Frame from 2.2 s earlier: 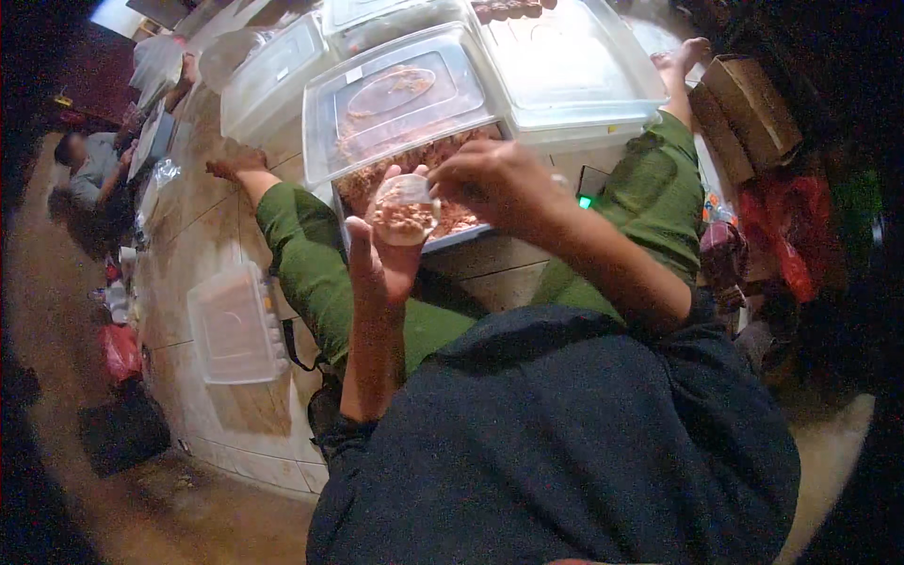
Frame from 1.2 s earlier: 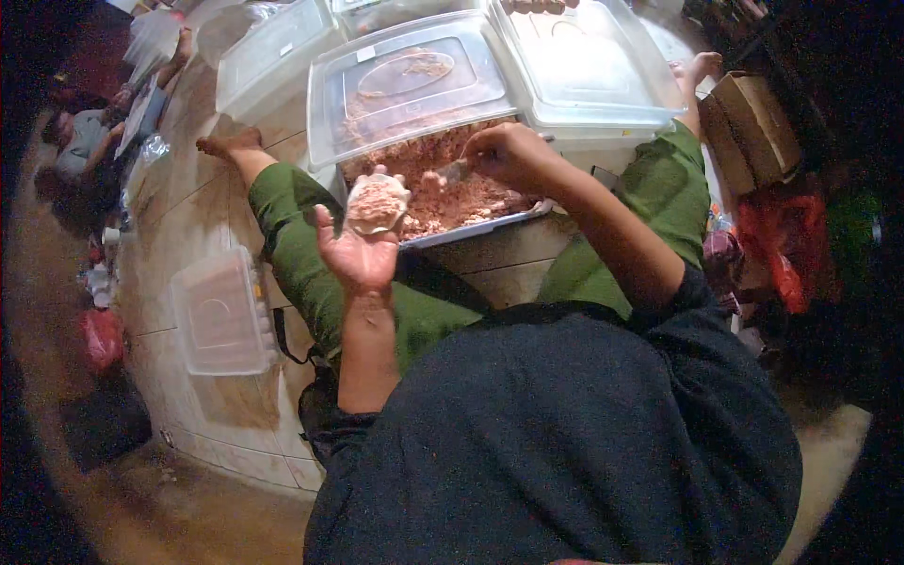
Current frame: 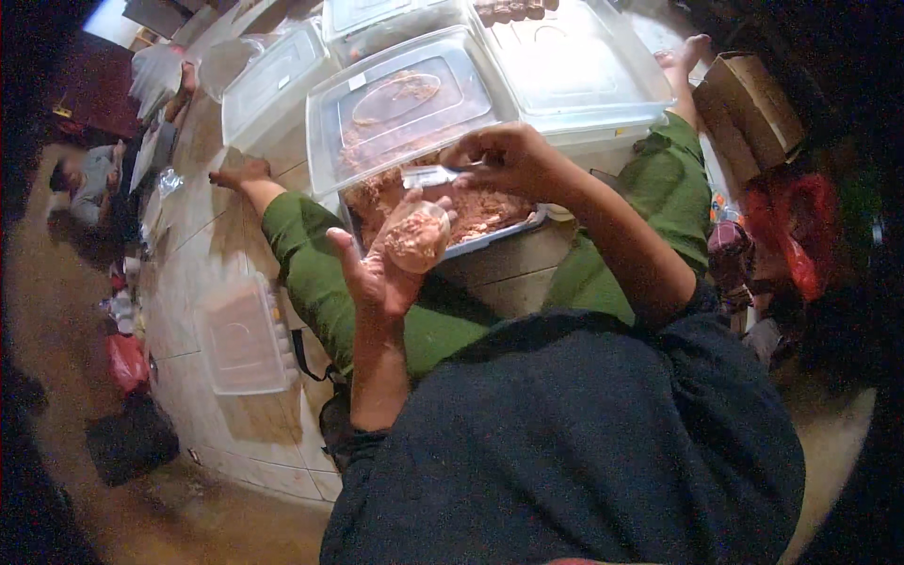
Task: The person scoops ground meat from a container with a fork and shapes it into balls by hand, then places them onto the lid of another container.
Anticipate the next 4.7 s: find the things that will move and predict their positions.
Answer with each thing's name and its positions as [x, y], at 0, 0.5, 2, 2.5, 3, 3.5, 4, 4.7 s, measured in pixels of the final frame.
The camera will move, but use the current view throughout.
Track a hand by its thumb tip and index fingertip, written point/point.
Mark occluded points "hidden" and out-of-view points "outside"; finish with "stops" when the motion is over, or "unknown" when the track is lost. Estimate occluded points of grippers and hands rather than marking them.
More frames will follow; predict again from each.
metal fork: [449, 175] [463, 172] [453, 207] [429, 226] [448, 192] [431, 241] [446, 223] [432, 227]
meat-filled dumpling in round wrapper: [417, 236] [437, 207] [386, 216] [389, 248] [403, 201] [396, 240] [409, 240] [414, 241]
left hand: [323, 230]/[421, 193] [419, 251]/[389, 180] [448, 206]/[346, 180] [462, 232]/[325, 185] [461, 215]/[327, 183] [451, 238]/[331, 181] [462, 239]/[423, 195] [445, 237]/[430, 230]
right hand: [461, 190]/[451, 174] [461, 188]/[457, 195] [458, 233]/[452, 223] [460, 229]/[449, 221] [451, 227]/[445, 204] [444, 268]/[443, 251] [468, 218]/[458, 209] [459, 228]/[436, 215]

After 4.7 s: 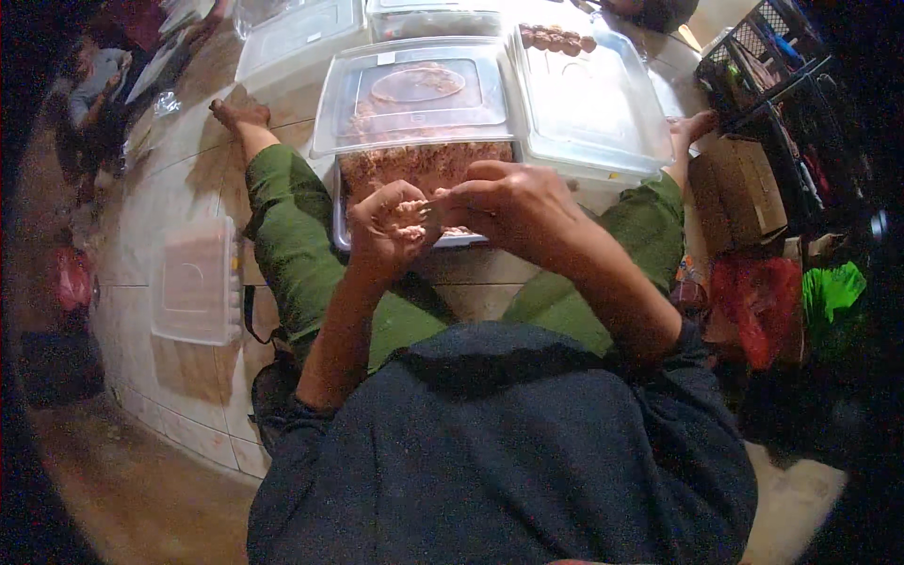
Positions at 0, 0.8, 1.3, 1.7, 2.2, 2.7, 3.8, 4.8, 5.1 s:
metal fork: [435, 208] [461, 214] [432, 220] [474, 196] [434, 222] [446, 221] [458, 215] [446, 225] [445, 220]
meat-filled dumpling in round wrapper: [410, 218] [424, 209] [408, 216] [421, 202] [411, 210] [401, 216] [405, 217] [412, 216] [416, 221]
left hand: [441, 222]/[427, 211] [446, 215]/[375, 137] [444, 229]/[433, 213] [451, 216]/[374, 140] [446, 217]/[436, 205] [429, 215]/[410, 192] [445, 226]/[424, 205] stops
right hand: [460, 215]/[442, 198] [475, 220]/[465, 220] [468, 227]/[449, 210] [495, 206]/[483, 195] [472, 229]/[451, 210] [478, 227]/[464, 216] [490, 219]/[475, 205] [481, 233]/[453, 221] [485, 221]/[458, 207]

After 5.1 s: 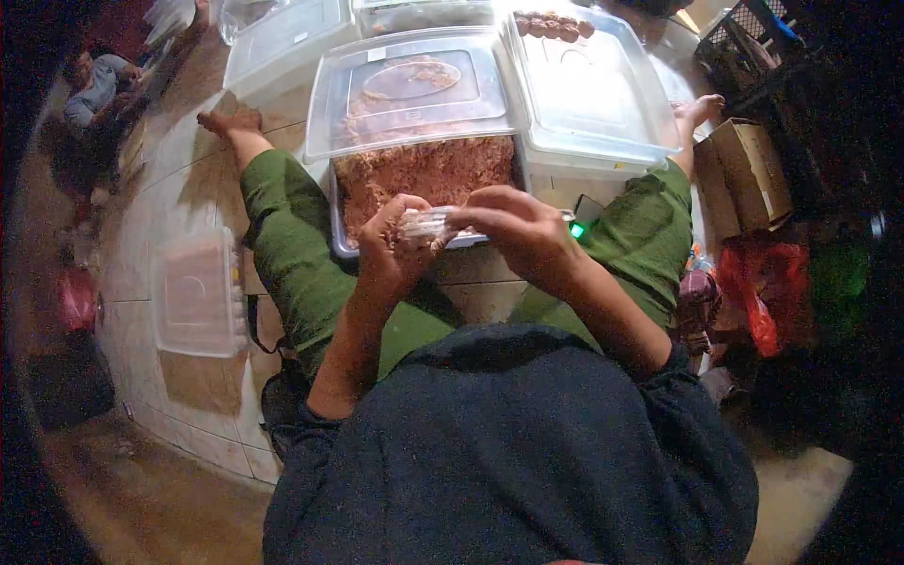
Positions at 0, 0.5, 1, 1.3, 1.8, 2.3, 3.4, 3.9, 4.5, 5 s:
metal fork: [446, 222] [475, 190] [447, 227] [487, 181] [498, 191] [511, 202] [511, 202] [485, 183] [449, 229] [453, 210]
left hand: [451, 230]/[430, 210] [448, 220]/[361, 154] [442, 223]/[412, 177] [442, 233]/[404, 170] [445, 231]/[422, 189] [444, 223]/[383, 159] [435, 228]/[423, 202] [444, 230]/[427, 197] [455, 239]/[441, 228] [455, 232]/[436, 218]
right hand: [488, 224]/[459, 211] [494, 215]/[482, 191] [466, 249]/[448, 222] [494, 196]/[482, 156] [533, 163]/[504, 135] [849, 242]/[823, 370] [771, 241]/[733, 299] [498, 194]/[490, 176] [484, 230]/[459, 223] [483, 215]/[461, 205]

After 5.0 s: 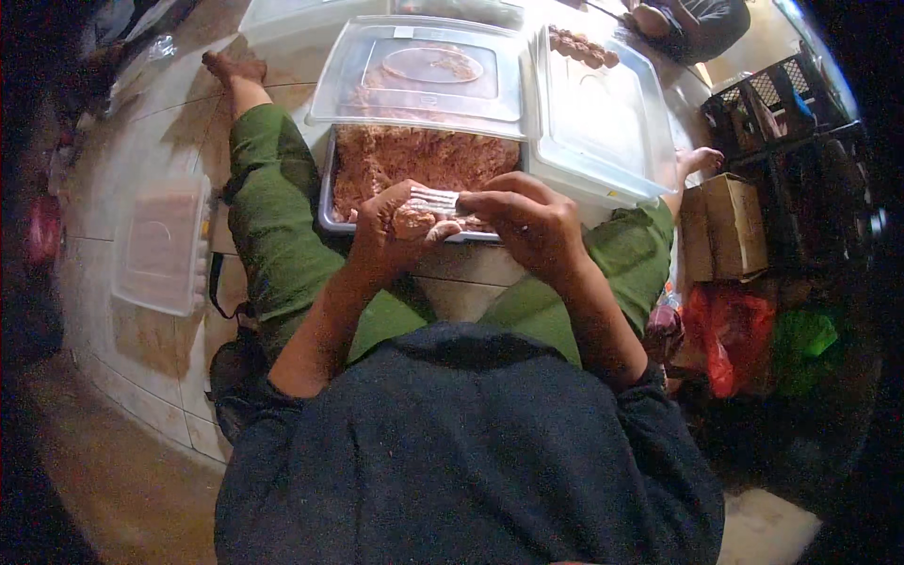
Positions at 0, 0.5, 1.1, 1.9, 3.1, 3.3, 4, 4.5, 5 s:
metal fork: [458, 202] [472, 192] [494, 196] [494, 196] [471, 188] [469, 188] [454, 134] [434, 202] [423, 198]
meat-filled dumpling in round wrapper: [414, 219] [420, 197] [587, 238] [583, 214] stops
meat-filled dumpling in round wrapper: hidden hidden hidden hidden [382, 161] [356, 174] [320, 154] [333, 169] [403, 186]
left hand: [455, 225]/[438, 206] [460, 246]/[404, 141] [464, 210]/[454, 164] [401, 183]/[390, 154] [371, 182]/[373, 164] [342, 170]/[338, 145] [297, 153]/[295, 159] [318, 159]/[328, 150] [403, 182]/[413, 163]
right hand: [488, 213]/[470, 198] [460, 219]/[451, 159] [580, 240]/[584, 227] [537, 221]/[546, 208] [484, 187]/[486, 177] [480, 192]/[478, 186] [416, 162]/[423, 162] [435, 204]/[441, 203] [436, 207]/[434, 196]

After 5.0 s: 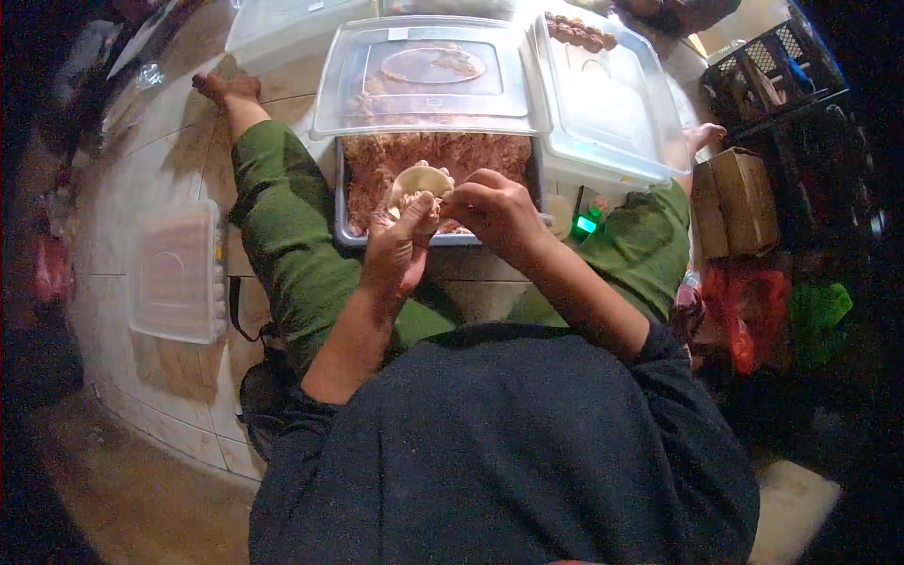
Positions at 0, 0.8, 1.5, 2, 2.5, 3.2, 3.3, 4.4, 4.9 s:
metal fork: [442, 206] [470, 189] [429, 204] [386, 142] [399, 148] [424, 158] [431, 183] hidden [519, 195]
meat-filled dumpling in round wrapper: [420, 195] [400, 190] [414, 196] [294, 188] [305, 189] [385, 187] [407, 187] [375, 190] [382, 194]
left hand: [420, 192]/[426, 170] [411, 193]/[402, 170] [382, 180]/[415, 164] [279, 184]/[288, 170] [277, 185]/[291, 167] [330, 177]/[376, 153] [386, 175]/[408, 150] [327, 175]/[374, 157] [335, 180]/[384, 164]
right hand: [455, 213]/[452, 202] [486, 198]/[486, 187] [446, 212]/[440, 208] [401, 154]/[400, 151] [385, 177]/[384, 178] [456, 183]/[433, 159] [464, 201]/[433, 186] [534, 155]/[533, 154] [529, 205]/[527, 205]

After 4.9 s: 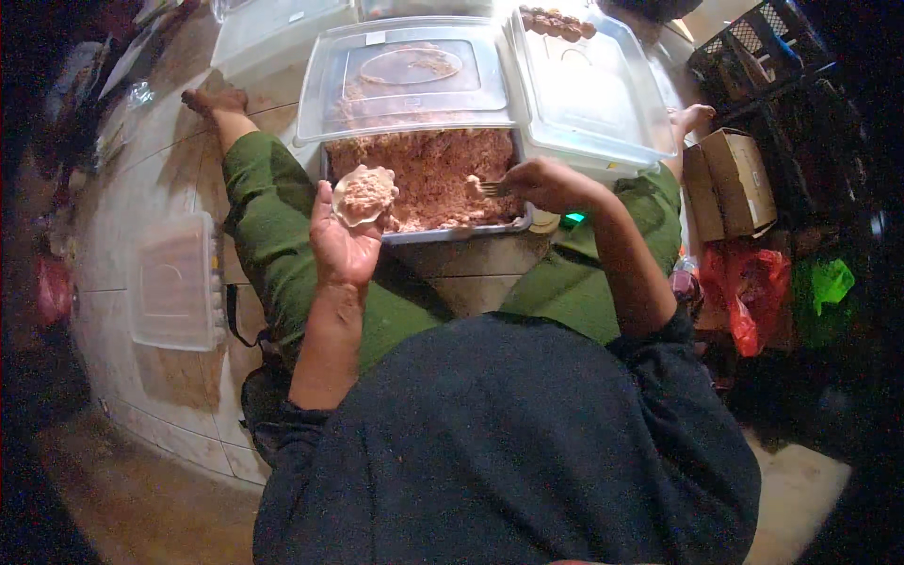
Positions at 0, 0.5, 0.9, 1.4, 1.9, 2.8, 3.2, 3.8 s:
metal fork: [500, 188] [428, 204] [443, 188] [441, 197] [481, 191] [466, 177] [462, 205] [455, 208]
meat-filled dumpling in round wrapper: [364, 195] [416, 198] [419, 198] [403, 196] [425, 212] [392, 198] [451, 234] [438, 194]
left hand: [318, 185]/[365, 166] [392, 183]/[415, 163] [397, 191]/[417, 165] [347, 176]/[404, 160] [422, 197]/[440, 176] [315, 183]/[395, 161] [427, 206]/[427, 191] [481, 197]/[410, 104]
right hand: [511, 197]/[510, 198] [461, 212]/[440, 204] [470, 195]/[454, 185] [465, 201]/[453, 193] [495, 194]/[482, 190] [478, 195]/[472, 163] [463, 213]/[456, 218] [502, 199]/[468, 194]

